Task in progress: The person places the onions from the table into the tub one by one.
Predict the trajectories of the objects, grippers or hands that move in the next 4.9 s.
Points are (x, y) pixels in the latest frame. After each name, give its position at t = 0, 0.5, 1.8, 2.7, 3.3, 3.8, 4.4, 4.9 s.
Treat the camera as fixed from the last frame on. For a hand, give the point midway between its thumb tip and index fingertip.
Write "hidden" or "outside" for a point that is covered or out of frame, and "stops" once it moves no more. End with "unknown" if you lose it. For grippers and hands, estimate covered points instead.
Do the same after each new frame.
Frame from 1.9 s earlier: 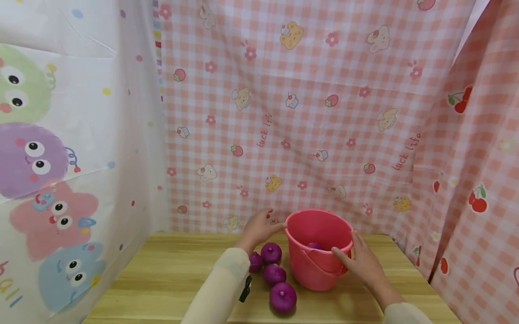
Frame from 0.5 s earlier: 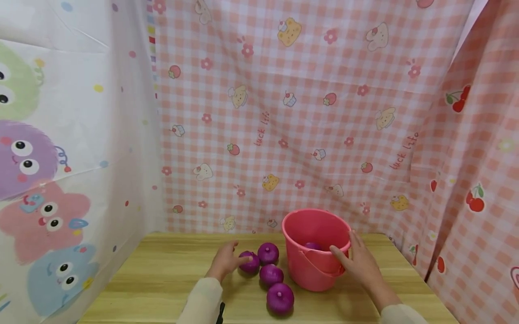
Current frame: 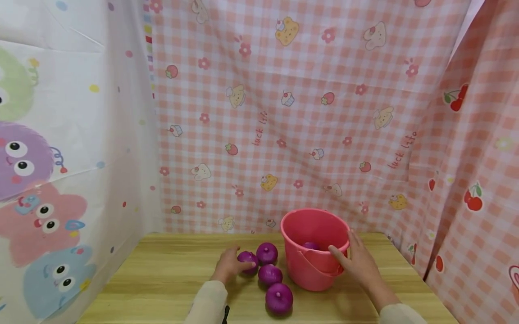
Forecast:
purple onion: (247, 262) (248, 260) (234, 258) (233, 244) (234, 236) (237, 228) (245, 219) (256, 215)
left hand: (247, 250) (249, 256) (234, 254) (233, 240) (235, 232) (240, 223) (246, 215) (257, 211)

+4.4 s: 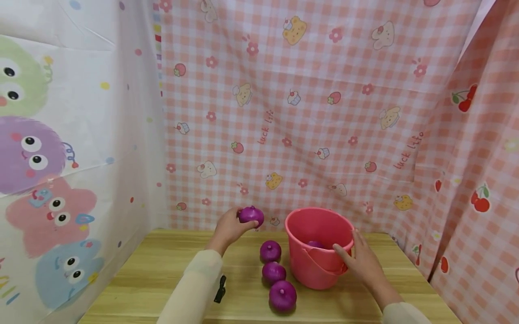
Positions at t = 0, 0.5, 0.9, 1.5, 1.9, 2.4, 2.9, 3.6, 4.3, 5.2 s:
purple onion: (251, 216) (262, 213) (272, 211) (294, 211) (308, 215) (305, 239) stops
left hand: (251, 213) (262, 209) (272, 206) (292, 207) (306, 211) (312, 216) (295, 212) (273, 224) (267, 250) (271, 261)

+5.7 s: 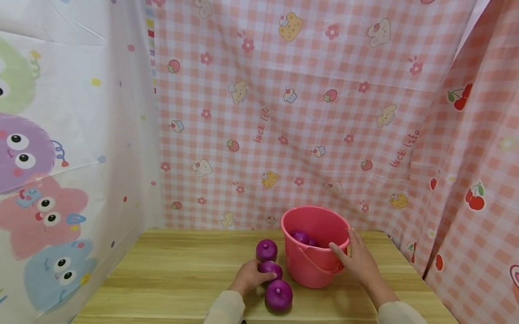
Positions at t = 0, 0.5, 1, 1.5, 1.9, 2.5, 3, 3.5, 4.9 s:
purple onion: (270, 272) (270, 270) (264, 261) (257, 248) (256, 237) (260, 218) (273, 210) (294, 211) hidden
left hand: (269, 266) (268, 266) (262, 256) (257, 243) (255, 232) (258, 214) (271, 205) (291, 206) (279, 212)

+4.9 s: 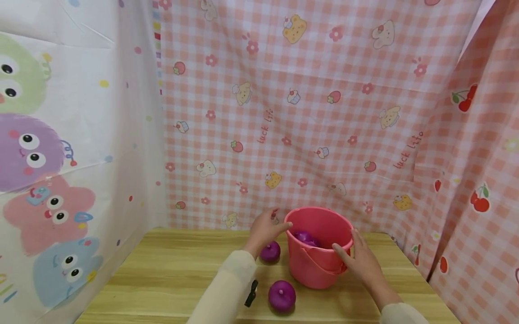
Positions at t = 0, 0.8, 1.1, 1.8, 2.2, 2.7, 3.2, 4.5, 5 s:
purple onion: (282, 296) (282, 296) (282, 296) (282, 296) (282, 296) (282, 296) (283, 296) (274, 270) (271, 252)
left hand: (283, 212) (267, 229) (269, 241) (274, 272) (276, 281) (280, 289) (281, 292) (274, 264) (272, 246)

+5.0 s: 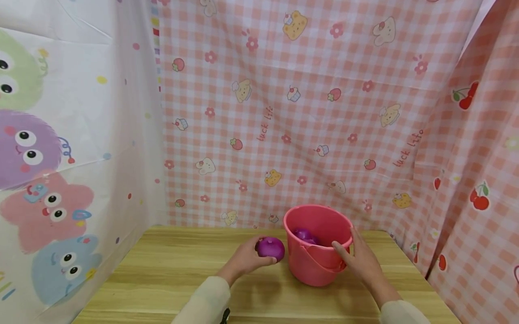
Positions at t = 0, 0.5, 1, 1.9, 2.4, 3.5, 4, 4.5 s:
purple onion: (271, 250) (272, 233) (281, 220) (311, 218) (328, 236) stops
left hand: (271, 244) (274, 228) (282, 215) (311, 216) (302, 207) (274, 215) (270, 230) (269, 239)

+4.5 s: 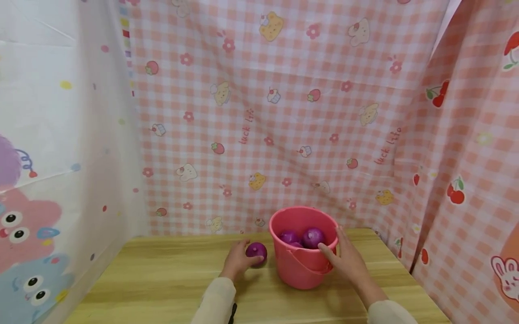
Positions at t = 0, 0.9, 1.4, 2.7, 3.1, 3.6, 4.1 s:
purple onion: (256, 253) (260, 252) (253, 254) (241, 222) (246, 214) (262, 207) (289, 208)
left hand: (255, 244) (257, 249) (251, 251) (241, 218) (246, 210) (262, 203) (286, 204)

